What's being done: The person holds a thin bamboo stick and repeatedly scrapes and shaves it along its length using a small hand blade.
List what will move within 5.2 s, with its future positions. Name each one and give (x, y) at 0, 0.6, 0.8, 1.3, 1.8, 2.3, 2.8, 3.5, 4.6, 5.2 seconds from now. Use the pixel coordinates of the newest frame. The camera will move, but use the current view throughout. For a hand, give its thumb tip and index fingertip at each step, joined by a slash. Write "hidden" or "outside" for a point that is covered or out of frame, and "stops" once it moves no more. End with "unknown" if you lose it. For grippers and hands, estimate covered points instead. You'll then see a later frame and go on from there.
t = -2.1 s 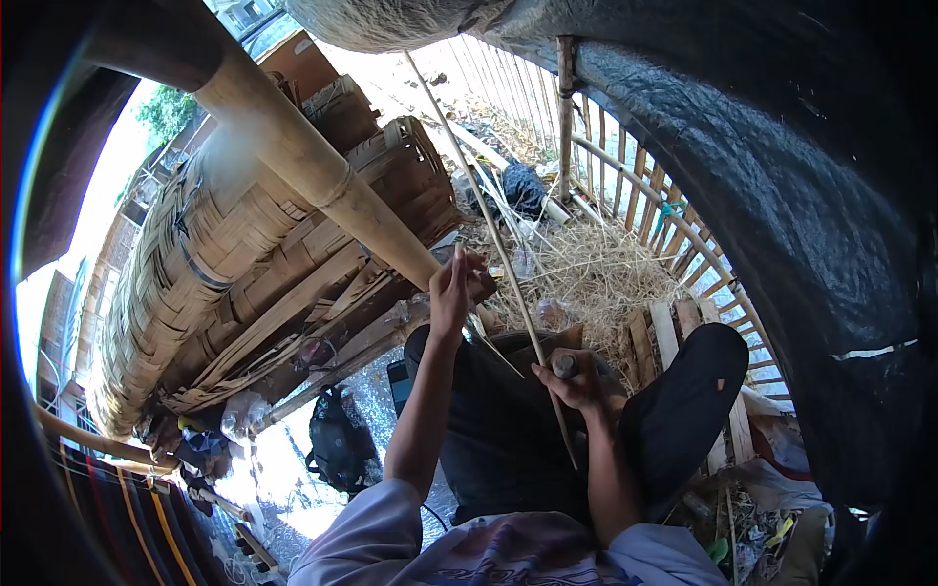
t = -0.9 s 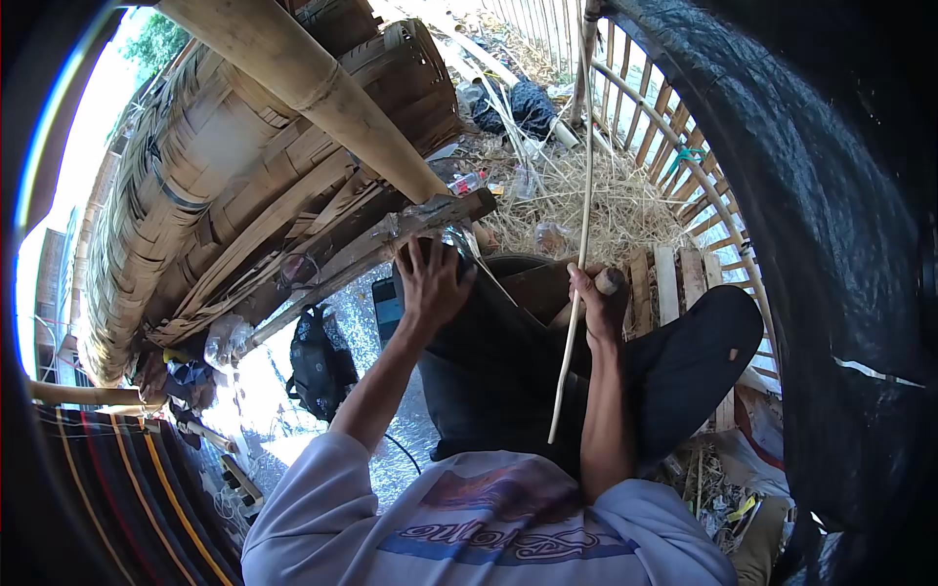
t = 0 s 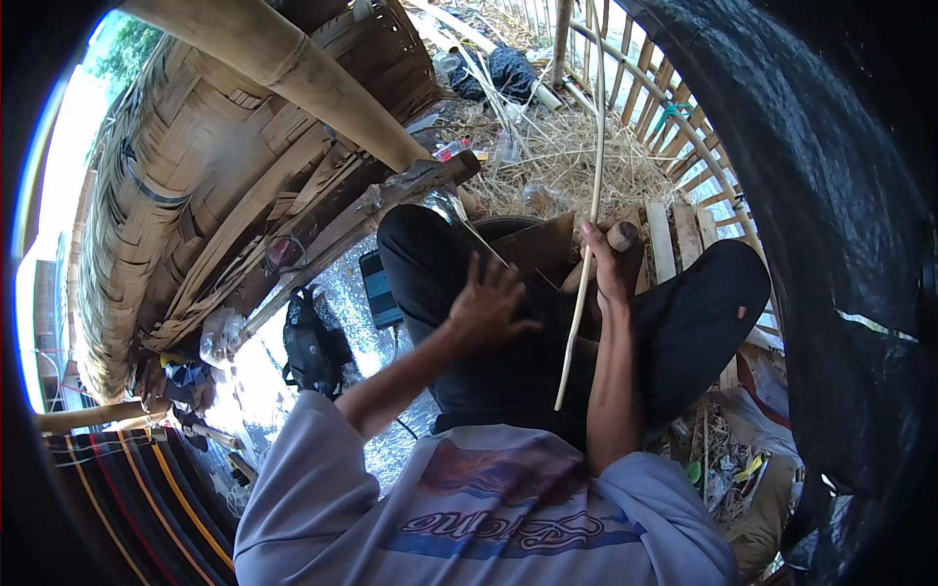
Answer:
thin bamboo stick: (596, 188) (594, 195) (602, 196) (591, 200) (593, 206) (600, 210) (601, 215) (588, 234) (507, 263) (454, 268)
wooden-handled knife: (610, 249) (609, 244) (616, 244) (611, 239) (612, 243) (618, 247) (616, 244) (610, 242) (600, 254) (653, 262)
left hand: (534, 322)/(523, 284) (509, 347)/(494, 329) (511, 359)/(493, 346) (498, 313)/(466, 293) (545, 371)/(525, 369) (499, 324)/(521, 264) (580, 310)/(581, 288) (572, 363)/(562, 339) (458, 303)/(467, 287) (148, 287)/(230, 306)
right hand: (586, 223)/(586, 233) (583, 223)/(585, 236) (589, 226)/(591, 239) (582, 220)/(583, 234) (583, 221)/(584, 231) (589, 228)/(591, 243) (591, 230)/(596, 250) (586, 220)/(587, 230) (576, 230)/(582, 248) (662, 218)/(663, 232)

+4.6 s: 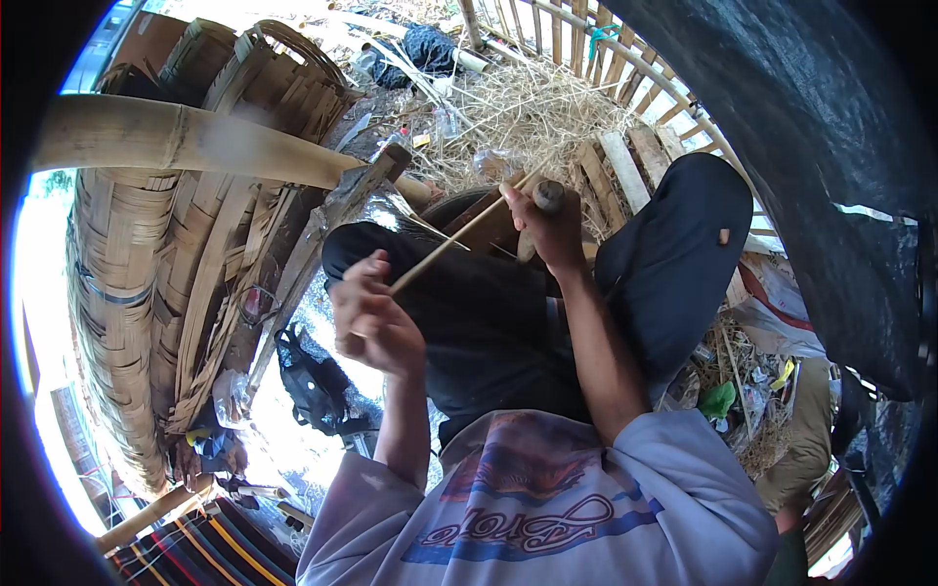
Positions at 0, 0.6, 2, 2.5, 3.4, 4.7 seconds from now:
thin bamboo stick: (428, 261) (340, 303) (332, 310) (340, 310) (340, 320) (338, 331)
wooden-handled knife: (541, 212) (598, 206) (531, 224) stops
left hand: (369, 330)/(386, 303) (101, 421)/(157, 414) (130, 492)/(184, 470) (130, 485)/(187, 466) (138, 498)/(194, 477) (149, 507)/(203, 488)
right hand: (505, 196)/(519, 213) (594, 154)/(600, 169) (537, 201)/(542, 208) (537, 208)/(542, 218) (531, 200)/(534, 211) (522, 204)/(529, 211)

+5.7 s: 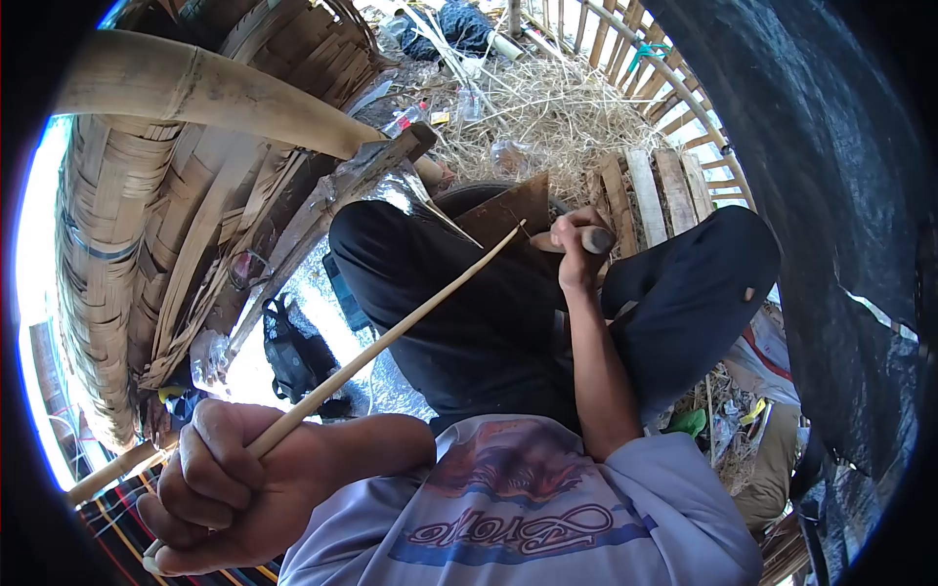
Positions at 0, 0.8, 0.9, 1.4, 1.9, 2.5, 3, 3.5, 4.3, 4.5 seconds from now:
thin bamboo stick: (361, 359) (362, 331) (356, 330) (380, 326) (382, 330) (386, 320) (397, 316) (390, 318) (399, 337) (387, 335)
wooden-handled knife: (561, 242) (566, 238) (567, 240) (591, 273) (611, 307) (594, 279) (578, 265) (576, 253) (565, 238) (562, 246)
left hand: (162, 560)/(212, 534) (176, 506)/(238, 472) (170, 494)/(232, 464) (174, 525)/(242, 480) (185, 531)/(241, 485) (176, 525)/(238, 483) (180, 530)/(248, 479) (176, 523)/(238, 475) (197, 546)/(257, 499) (197, 539)/(252, 486)
right hand: (560, 218)/(562, 229) (572, 215)/(573, 223) (582, 215)/(585, 226) (639, 262)/(634, 271) (703, 334)/(689, 334) (630, 278)/(629, 282) (573, 256)/(582, 262) (578, 244)/(583, 253) (542, 224)/(553, 235) (564, 244)/(568, 249)

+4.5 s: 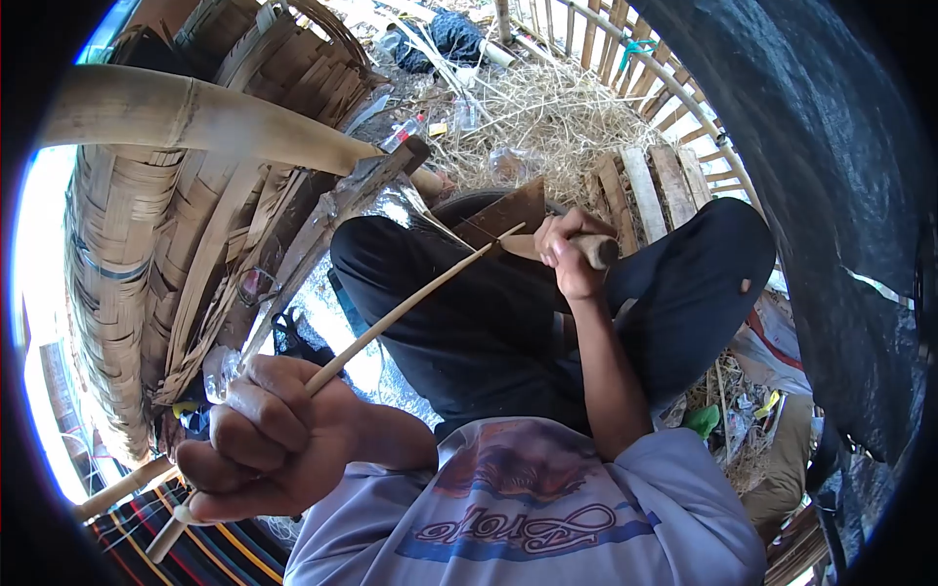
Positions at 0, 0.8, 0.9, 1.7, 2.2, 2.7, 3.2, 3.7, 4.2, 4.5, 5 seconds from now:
thin bamboo stick: (369, 335) (351, 321) (347, 314) (354, 319) (358, 322) (363, 324) (362, 320) (360, 321) (357, 322) stops
wooden-handled knife: (547, 248) (553, 268) (562, 278) (563, 286) (556, 271) (551, 263) (551, 274) (554, 259) (554, 269) (558, 276) (569, 292)
left hand: (197, 517)/(249, 471) (153, 448)/(222, 438) (147, 435)/(215, 432) (155, 441)/(223, 436) unknown
right hand: (548, 245)/(554, 250) (563, 269)/(573, 273) (606, 294)/(610, 295) (607, 292)/(608, 298) (560, 272)/(571, 277) (558, 262)/(564, 269) (565, 295)/(578, 296) (546, 261)/(560, 268) (570, 267)/(579, 275) (582, 283)/(588, 288) (619, 321)/(618, 320)

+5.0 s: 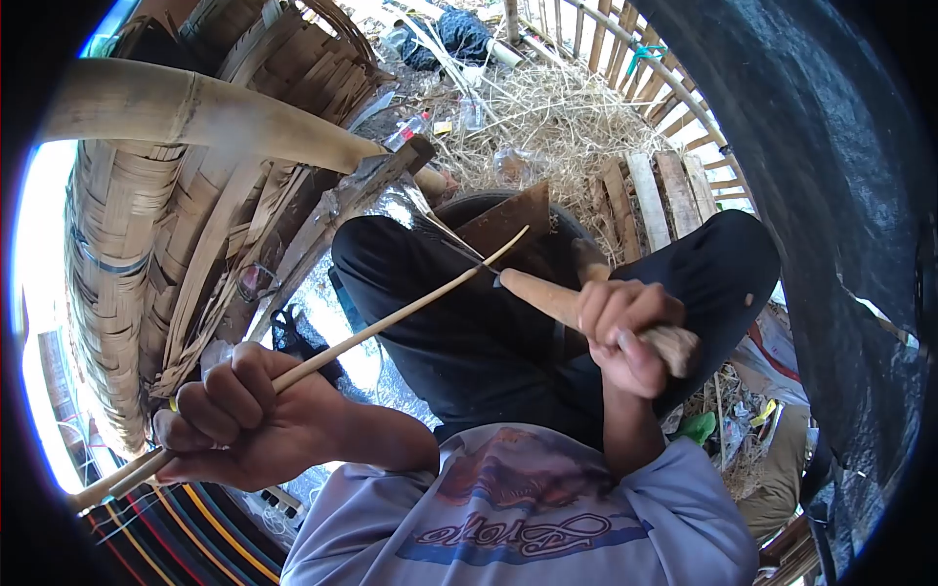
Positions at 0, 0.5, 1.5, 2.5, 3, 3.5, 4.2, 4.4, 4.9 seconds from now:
thin bamboo stick: (358, 338) (359, 342) (362, 339) (369, 345) (367, 353) (372, 359) (378, 349) stops
wooden-handled knife: (575, 308) (563, 278) (560, 279) (560, 293) (563, 279) (575, 292) (584, 285) (582, 276) (566, 272)
left hand: (162, 478)/(224, 449) (161, 476)/(228, 453) (160, 479)/(228, 457) (199, 528)/(244, 480) (214, 519)/(249, 483) (243, 544)/(269, 499) (242, 536)/(272, 493) (239, 532)/(270, 493) (246, 532)/(260, 494)
right hand: (624, 339)/(622, 337) (567, 278)/(578, 286) (557, 284)/(566, 291) (576, 315)/(587, 313) (577, 282)/(587, 287) (613, 317)/(617, 317) (630, 302)/(631, 303) (612, 283)/(617, 286) (585, 268)/(590, 275)

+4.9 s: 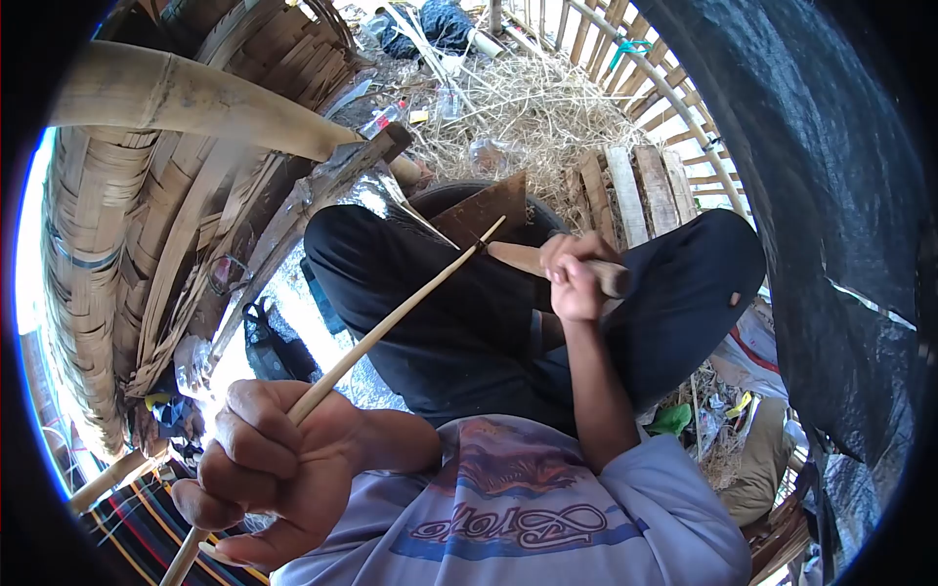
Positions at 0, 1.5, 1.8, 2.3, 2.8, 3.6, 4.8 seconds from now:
thin bamboo stick: (359, 350) (371, 322) (365, 337) (367, 340) (364, 334) (342, 280) (339, 251)
wooden-handled knife: (548, 264) (555, 266) (559, 272) (564, 278) (546, 259) (571, 243) (555, 227)
left hand: (228, 551)/(238, 508) (193, 556)/(242, 503) (190, 548)/(241, 505) (193, 546)/(244, 505) (188, 536)/(236, 495) (123, 430)/(178, 403) (243, 266)/(280, 268)
right hand: (567, 260)/(572, 268) (592, 280)/(594, 284) (603, 281)/(605, 285) (605, 295)/(605, 301) (553, 263)/(563, 269) (599, 207)/(605, 214) (633, 219)/(618, 226)

